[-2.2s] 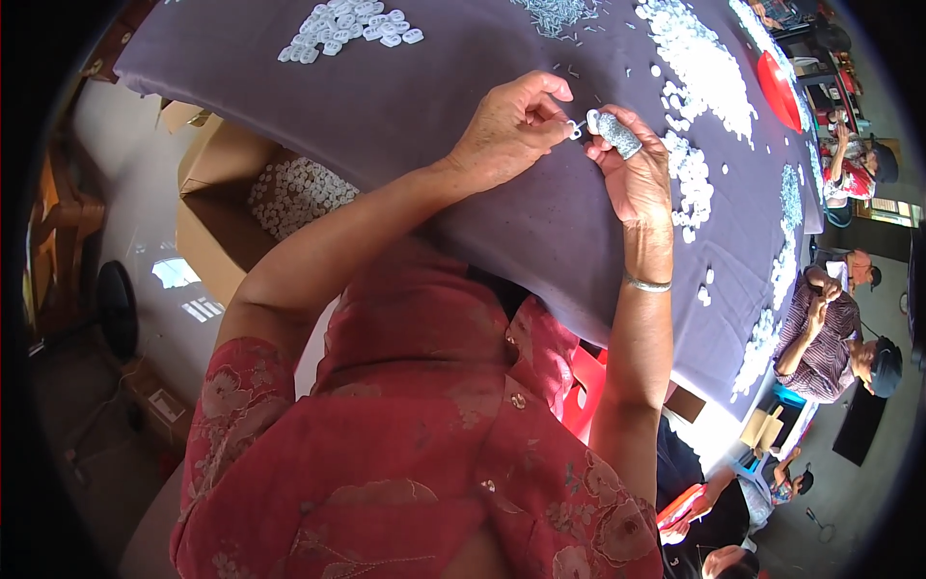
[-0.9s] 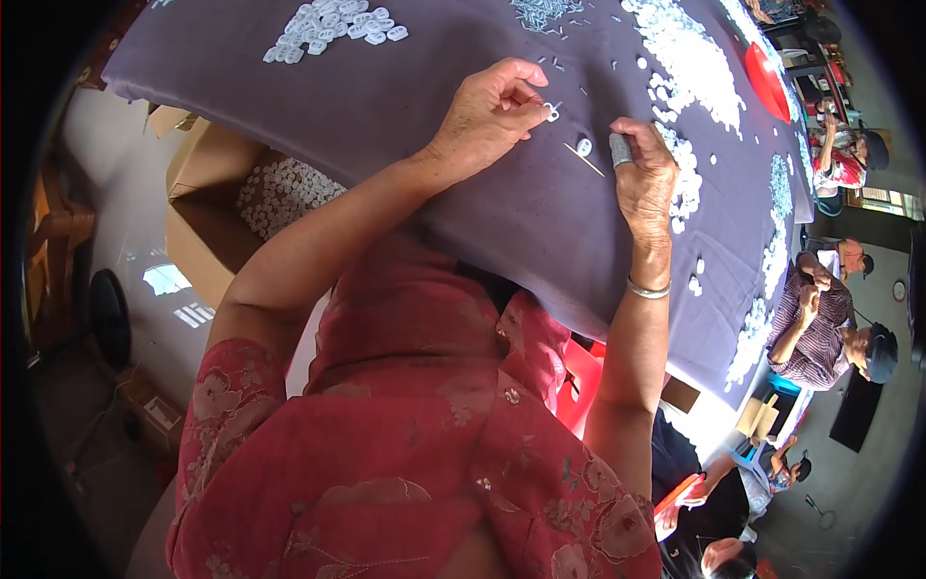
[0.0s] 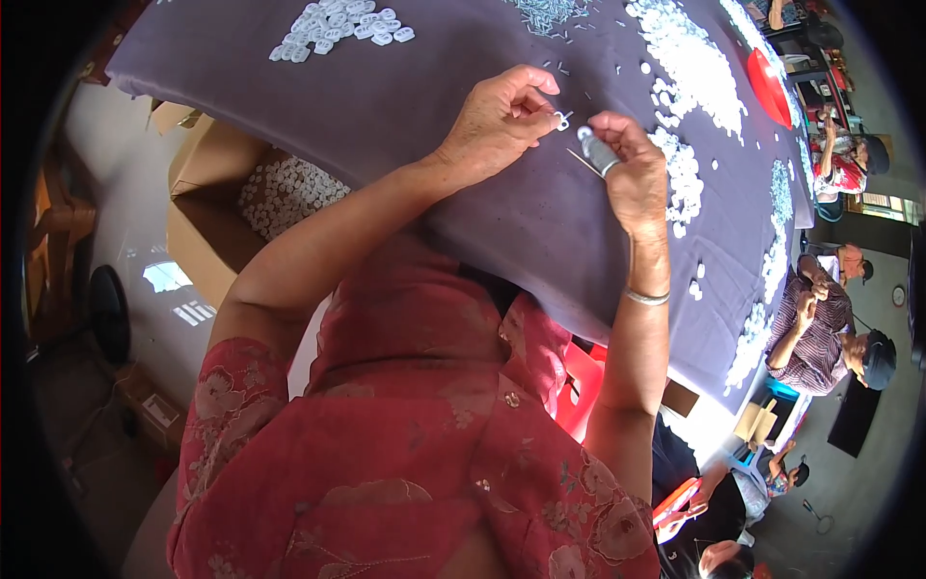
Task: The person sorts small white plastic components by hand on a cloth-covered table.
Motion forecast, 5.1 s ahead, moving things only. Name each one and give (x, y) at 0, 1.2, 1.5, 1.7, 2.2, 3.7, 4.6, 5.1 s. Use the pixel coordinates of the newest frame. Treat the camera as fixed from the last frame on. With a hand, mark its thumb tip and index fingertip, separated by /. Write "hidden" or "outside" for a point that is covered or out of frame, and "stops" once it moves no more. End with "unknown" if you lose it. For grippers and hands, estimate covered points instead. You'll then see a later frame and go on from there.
white plastic oval cap: (584, 135) (573, 112) (570, 114) (566, 114) (561, 116) hidden hidden hidden
left hand: (559, 118)/(557, 95) (557, 124)/(556, 100) (557, 125)/(556, 100) (556, 122)/(556, 97) (554, 121)/(551, 91) (550, 120)/(560, 117) (395, 22)/(401, 13) (507, 78)/(516, 60)
right hand: (587, 143)/(588, 124) (581, 120)/(582, 105) (579, 121)/(579, 104) (574, 123)/(574, 106) (566, 127)/(567, 112) (545, 133)/(558, 128) (580, 132)/(587, 120) (644, 180)/(649, 169)

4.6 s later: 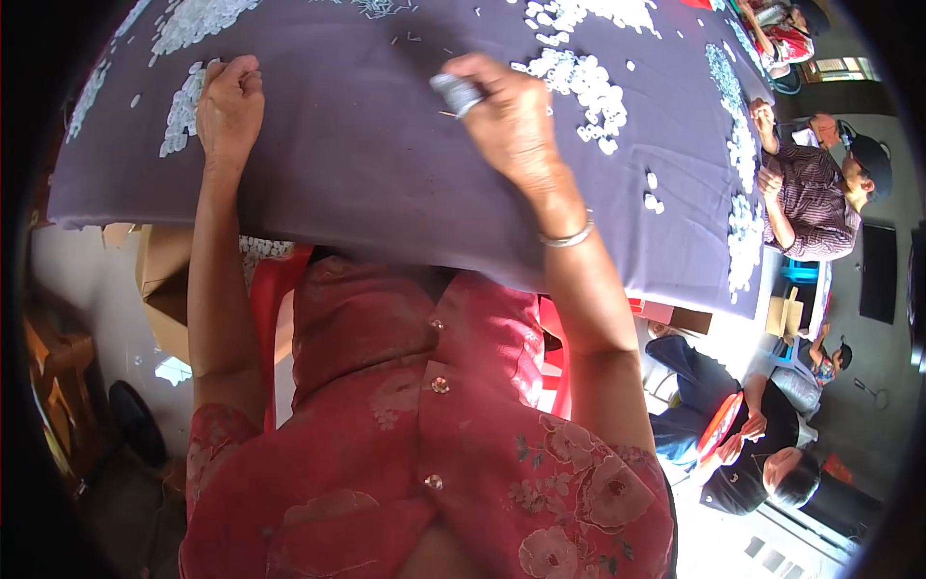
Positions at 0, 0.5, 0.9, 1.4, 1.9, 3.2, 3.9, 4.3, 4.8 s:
white plastic ring piece: hidden hidden (485, 99) (423, 107) (408, 89) (402, 83) (390, 85) (388, 82) (399, 83)
left hand: (249, 73)/(252, 62) (353, 75)/(352, 55) (425, 105)/(422, 90) (417, 104)/(419, 87) (406, 89)/(411, 70) (403, 81)/(396, 55) (386, 85)/(383, 57) (382, 82)/(393, 65) (392, 82)/(406, 73)
right hand: (448, 90)/(449, 76) (551, 109)/(552, 96) (494, 96)/(488, 88) (448, 92)/(428, 87) (455, 48)/(458, 43) (418, 67)/(411, 61) (404, 71)/(396, 66) (439, 75)/(432, 66) (588, 100)/(582, 86)

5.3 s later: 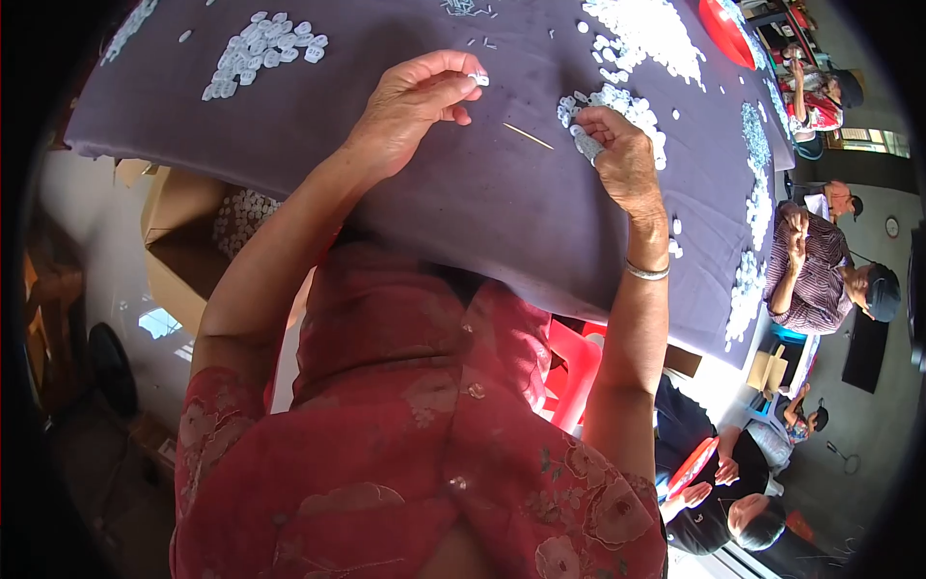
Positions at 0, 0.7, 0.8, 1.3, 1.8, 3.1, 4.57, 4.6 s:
white plastic ring piece: (479, 78) (499, 104) (497, 100) stops
white plastic oval cap: (576, 130) (546, 95) (528, 86) (505, 77) (503, 79) (494, 84) (497, 97) (495, 99)
left hand: (471, 78)/(482, 73) (492, 102)/(505, 96) (489, 100)/(502, 93) (484, 95)/(493, 89) (483, 96)/(493, 88) (479, 97)/(487, 72) (484, 92)/(490, 80) (484, 90)/(490, 78)
right hand: (581, 138)/(576, 119) (554, 103)/(550, 87) (546, 89)/(535, 77) (523, 71)/(510, 64) (520, 76)/(509, 67) (508, 83)/(500, 70) (477, 112)/(494, 96) (476, 112)/(492, 96)

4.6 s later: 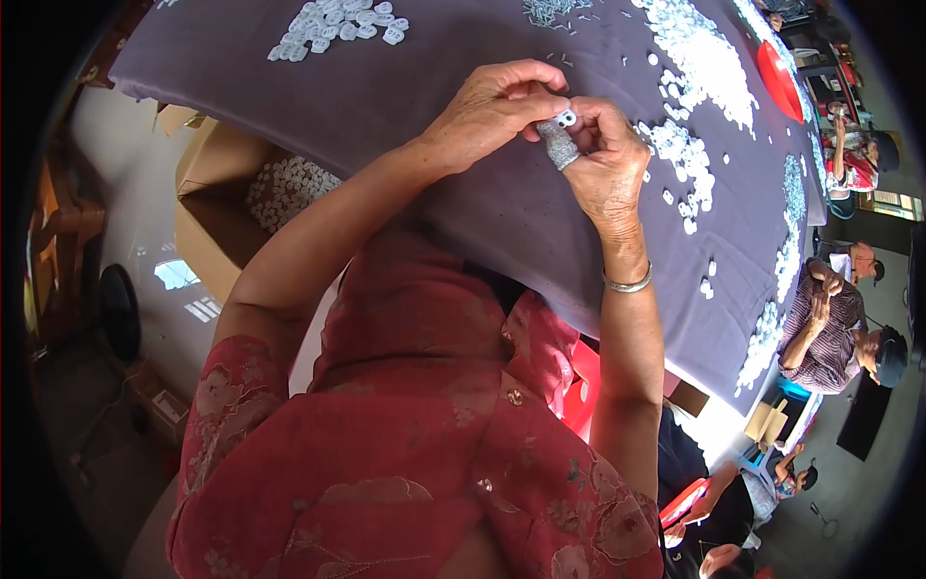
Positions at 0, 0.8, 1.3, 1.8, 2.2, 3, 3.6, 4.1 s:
white plastic ring piece: (564, 117) (554, 132) (558, 139) hidden hidden (428, 50) hidden hidden
white plastic oval cap: (569, 116) (556, 132) (560, 140) hidden hidden (430, 50) hidden hidden
left hand: (561, 106)/(566, 95) (559, 118)/(563, 105) (560, 127)/(575, 120) (555, 120)/(576, 119) (549, 112)/(572, 115) (431, 32)/(435, 32) (466, 30)/(469, 23) (577, 141)/(579, 124)
right hand: (547, 125)/(566, 112) (535, 135)/(561, 125) (531, 144)/(559, 137) (539, 145)/(563, 136) (537, 141)/(555, 135) (654, 133)/(657, 126) (674, 199)/(673, 188) (593, 146)/(602, 143)

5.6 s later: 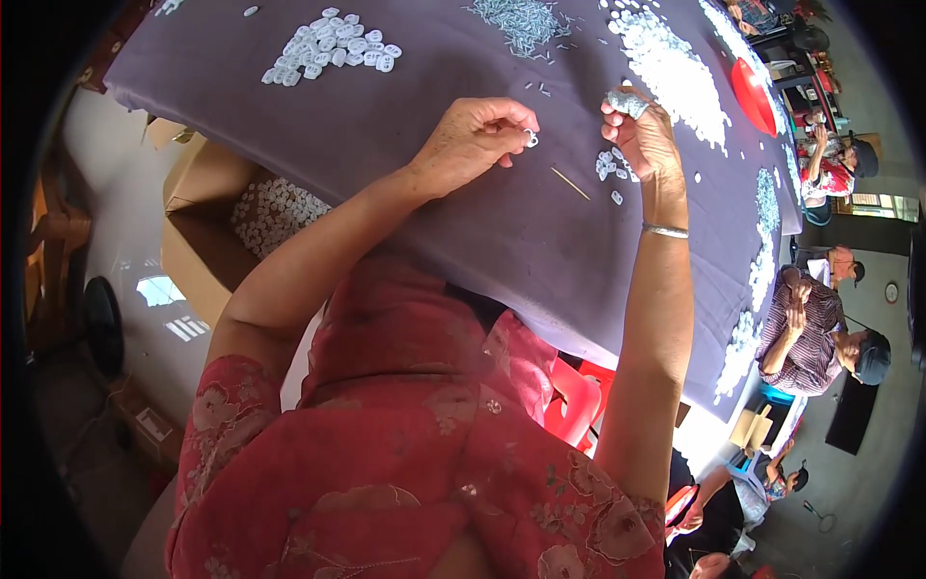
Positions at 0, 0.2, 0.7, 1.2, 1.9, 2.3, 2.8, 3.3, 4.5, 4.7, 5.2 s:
white plastic ring piece: (531, 139) (530, 134) (507, 105) (510, 107) (520, 109) (533, 123) stops
left hand: (531, 137)/(537, 135) (528, 133)/(535, 130) (507, 106)/(515, 98) (509, 109)/(515, 99) (517, 112)/(526, 103) (533, 125)/(538, 108) (535, 126)/(540, 103) (536, 126)/(540, 102) (531, 123)/(530, 96) stops
right hand: (613, 95)/(610, 94) (610, 100)/(606, 94) (616, 101)/(605, 88) (554, 86)/(551, 79) (557, 88)/(551, 85) (559, 103)/(550, 98) (564, 104)/(552, 101) (561, 106)/(551, 104) (548, 110)/(545, 107) (559, 110)/(548, 108) (578, 109)/(552, 107)

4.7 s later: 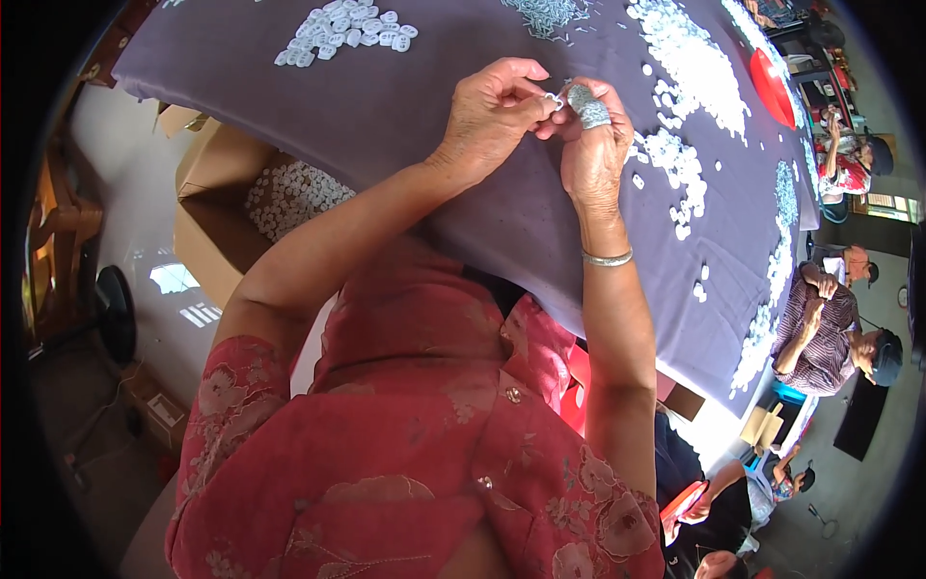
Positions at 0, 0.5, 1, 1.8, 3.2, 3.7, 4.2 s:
right hand: (580, 91)/(570, 89) (600, 91)/(574, 88) (572, 94)/(568, 87) (561, 97)/(558, 90) (583, 94)/(558, 85) (561, 105)/(553, 92) (562, 105)/(548, 90)

